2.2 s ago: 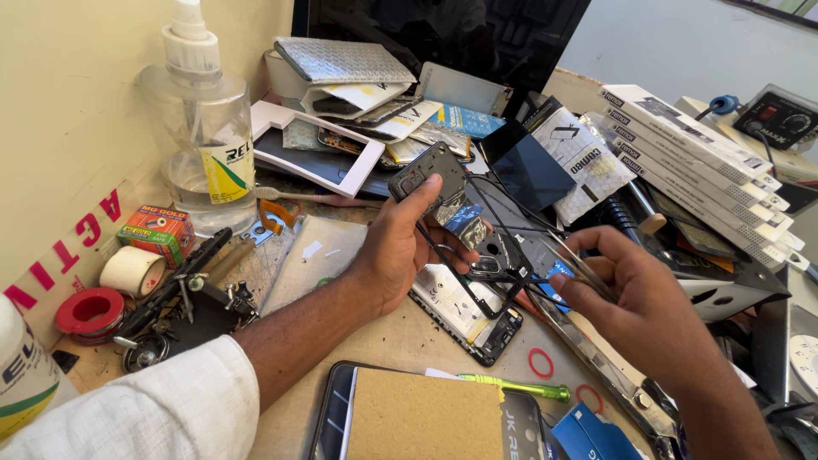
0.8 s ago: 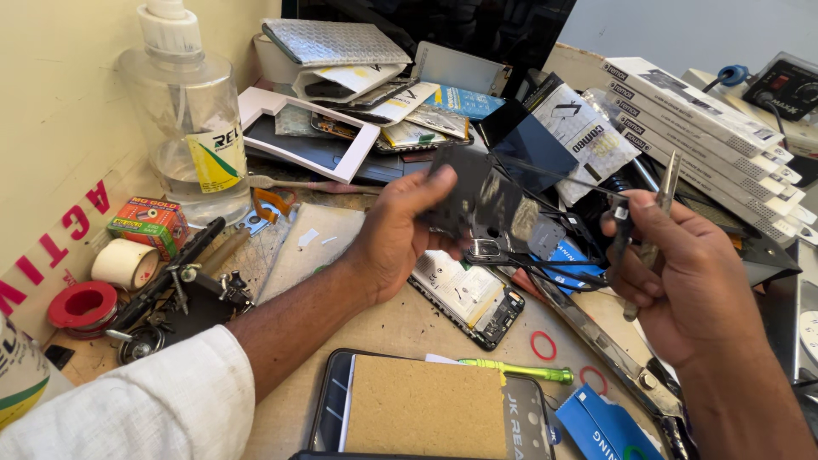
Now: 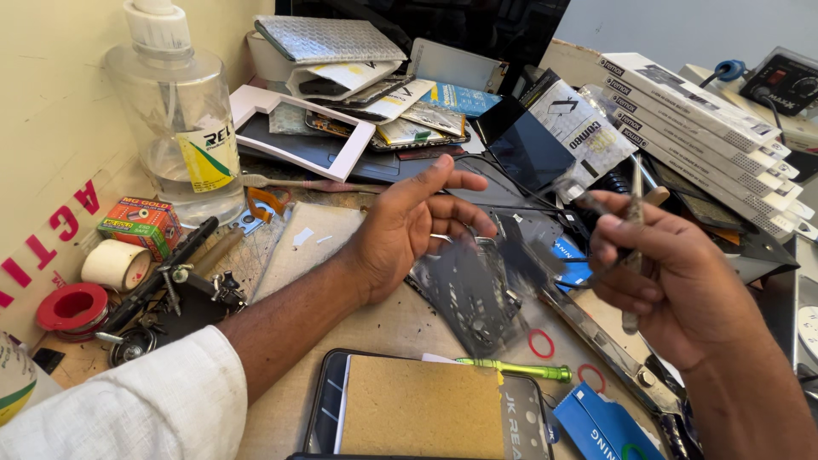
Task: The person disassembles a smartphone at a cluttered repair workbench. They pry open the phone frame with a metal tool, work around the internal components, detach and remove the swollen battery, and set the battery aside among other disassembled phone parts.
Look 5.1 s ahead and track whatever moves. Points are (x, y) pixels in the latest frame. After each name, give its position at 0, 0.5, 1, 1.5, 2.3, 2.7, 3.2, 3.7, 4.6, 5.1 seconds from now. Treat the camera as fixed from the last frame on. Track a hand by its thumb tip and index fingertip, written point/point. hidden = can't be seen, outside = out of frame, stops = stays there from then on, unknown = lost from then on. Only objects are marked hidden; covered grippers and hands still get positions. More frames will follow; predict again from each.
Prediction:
black phone mid-frame: (509, 266) (467, 332) (464, 324) (472, 335) (460, 343) (456, 342) (459, 332) (459, 332) (461, 333) (465, 336)
metal tweezers: (634, 236) (568, 226) (541, 241) (541, 246) (522, 256) (512, 254) (525, 246) (518, 246) (529, 245) (522, 241)
left hand: (442, 157)/(481, 188) (486, 221)/(506, 229) (489, 231)/(502, 220) (487, 241)/(501, 224) (486, 251)/(498, 237) (487, 251)/(499, 237) (485, 241)/(499, 227) (486, 241)/(498, 227) (488, 244)/(500, 230) (492, 246)/(502, 233)
right hand: (612, 221)/(593, 202) (541, 247)/(526, 236) (535, 254)/(534, 238) (547, 260)/(543, 244) (530, 274)/(516, 255) (521, 278)/(511, 254) (540, 265)/(525, 244) (536, 263)/(539, 249) (550, 253)/(540, 247) (536, 255)/(531, 238)

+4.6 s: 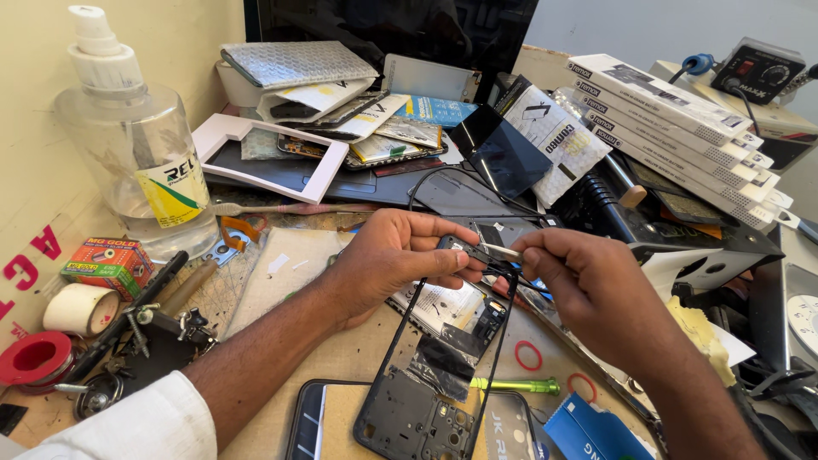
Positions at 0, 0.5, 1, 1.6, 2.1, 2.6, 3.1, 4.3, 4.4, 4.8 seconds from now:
black phone mid-frame: (441, 351) (444, 355) (444, 358) (446, 358) (444, 356) (452, 348) (490, 299) (467, 284) (468, 300) (478, 314)
metal tweezers: (506, 254) (497, 251) (526, 260) (528, 253) (523, 244) (513, 251) (525, 260) (524, 291) (525, 292) (519, 288)
left hand: (461, 257)/(476, 241) (466, 259)/(477, 244) (462, 254)/(468, 252) (458, 243)/(474, 237) (427, 245)/(471, 235) (430, 249)/(470, 238) (433, 225)/(449, 199) (403, 176)/(463, 197) (408, 184)/(464, 197) (414, 192)/(468, 211)
right hand: (527, 261)/(518, 256) (511, 265)/(506, 248) (512, 267)/(519, 253) (505, 249)/(523, 247) (514, 243)/(520, 237) (506, 256)/(505, 242) (499, 261)/(504, 247) (499, 289)/(495, 260) (504, 288)/(496, 264) (497, 293)/(481, 258)

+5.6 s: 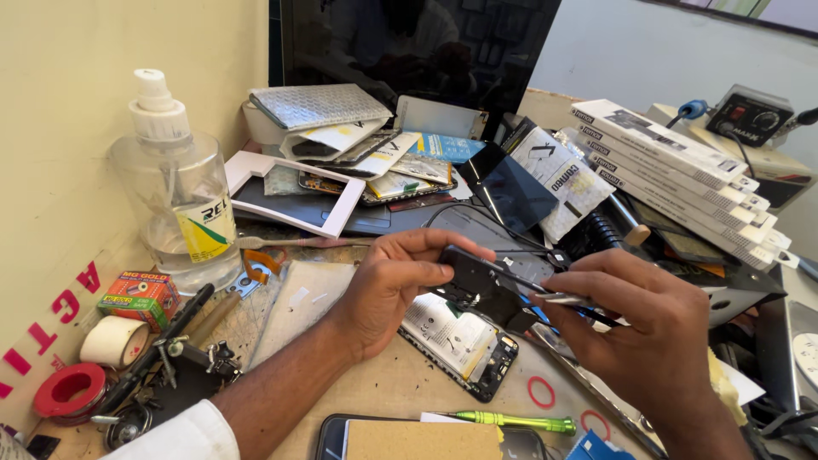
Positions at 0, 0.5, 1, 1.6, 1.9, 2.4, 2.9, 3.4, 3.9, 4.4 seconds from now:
black phone mid-frame: (518, 296) (512, 299) (539, 283) (544, 291) (543, 294) (519, 285) stops
metal tweezers: (565, 300) (562, 293) (611, 268) (585, 288) (585, 291) (489, 354) (474, 362) (466, 354) (480, 350) (485, 341)
tiny silver phone part: hidden hidden hidden hidden hidden (407, 272) (432, 276) (458, 281) stops
left hand: (443, 275)/(473, 248) (438, 270)/(463, 250) (437, 236)/(455, 230) (448, 273)/(453, 272) (450, 283)/(456, 286) (433, 257)/(441, 256) (441, 268)/(449, 268) (446, 270)/(454, 271) stops
right hand: (541, 300)/(550, 282) (540, 298)/(548, 281) (579, 260)/(593, 255) (564, 296)/(588, 277) (563, 298)/(584, 280) (482, 366)/(462, 334) (473, 370)/(451, 344) (473, 367)/(463, 340) (479, 364)/(459, 340) (471, 358)/(461, 330)

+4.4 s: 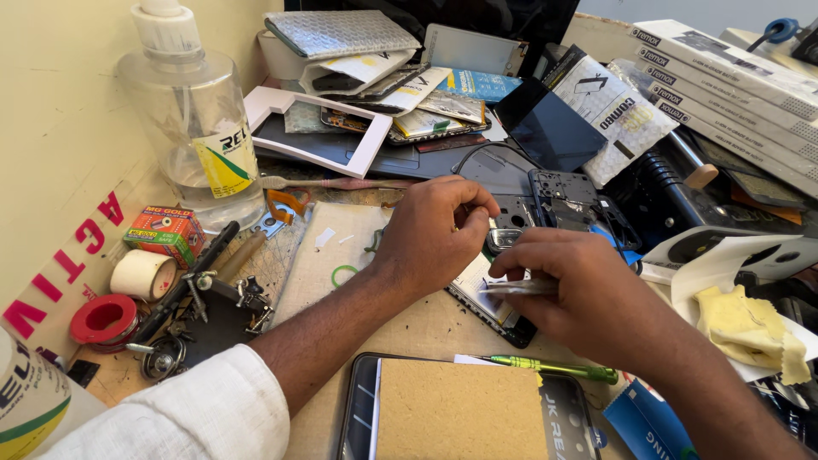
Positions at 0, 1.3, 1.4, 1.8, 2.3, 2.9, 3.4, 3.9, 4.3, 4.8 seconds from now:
metal tweezers: (521, 287) (557, 234) (555, 235) (554, 241) (567, 233) (575, 231) (575, 231) (570, 233) stops
tiny silver phone part: (492, 224) (520, 238) (521, 238) hidden hidden hidden (529, 242) (520, 242) (523, 241) hidden
left hand: (480, 213)/(488, 215) (516, 243)/(515, 231) (514, 242)/(514, 233) (506, 243)/(493, 238) (501, 237)/(488, 235) (500, 238)/(487, 235) (519, 251)/(514, 249) (513, 241)/(508, 240) stops
right hand: (506, 304)/(495, 275) (530, 241)/(533, 237) (531, 241)/(533, 236) (528, 249)/(531, 240) (539, 237)/(541, 236) (546, 232)/(549, 233) (547, 234)/(550, 233) (543, 236)/(547, 236) stops

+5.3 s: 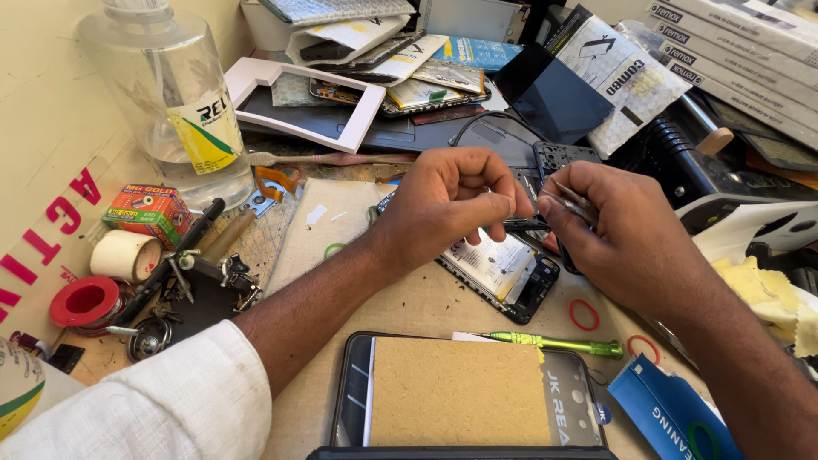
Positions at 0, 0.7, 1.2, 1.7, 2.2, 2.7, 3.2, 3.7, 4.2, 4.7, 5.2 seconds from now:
metal tweezers: (571, 204) (550, 229) (533, 253) (533, 254) (532, 256) (547, 242) (541, 245) (547, 239) (542, 231) (539, 239) (551, 250)
left hand: (507, 203)/(514, 205) (482, 157)/(479, 161) (482, 155)/(480, 161) (478, 150)/(478, 160) (459, 133)/(464, 157) (453, 126)/(467, 159) (492, 148)/(516, 175) (523, 226)/(521, 210) (513, 223)/(506, 225) (500, 215)/(492, 220) (485, 217)/(479, 222)
right hand: (543, 209)/(546, 209) (521, 236)/(527, 228) (521, 269)/(521, 250) (527, 272)/(523, 252) (527, 273)/(524, 251) (533, 256)/(512, 215) (543, 263)/(525, 230) (516, 252)/(550, 212) (521, 246)/(536, 208) (518, 250)/(522, 190) unknown

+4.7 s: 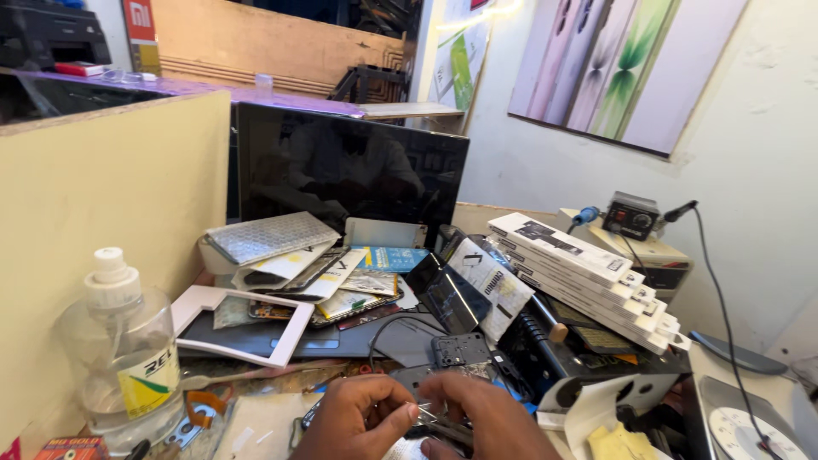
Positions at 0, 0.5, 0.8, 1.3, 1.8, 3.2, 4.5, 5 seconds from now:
metal tweezers: (447, 432) (461, 439) (464, 441) (465, 437) (432, 413) (430, 407) (454, 406) (456, 406)
left hand: (414, 412)/(409, 415) (401, 414)/(398, 419) (398, 413)/(395, 421) (406, 411)/(403, 418) (402, 391)/(402, 400) (316, 336)/(354, 351) outside (429, 431)/(401, 449)

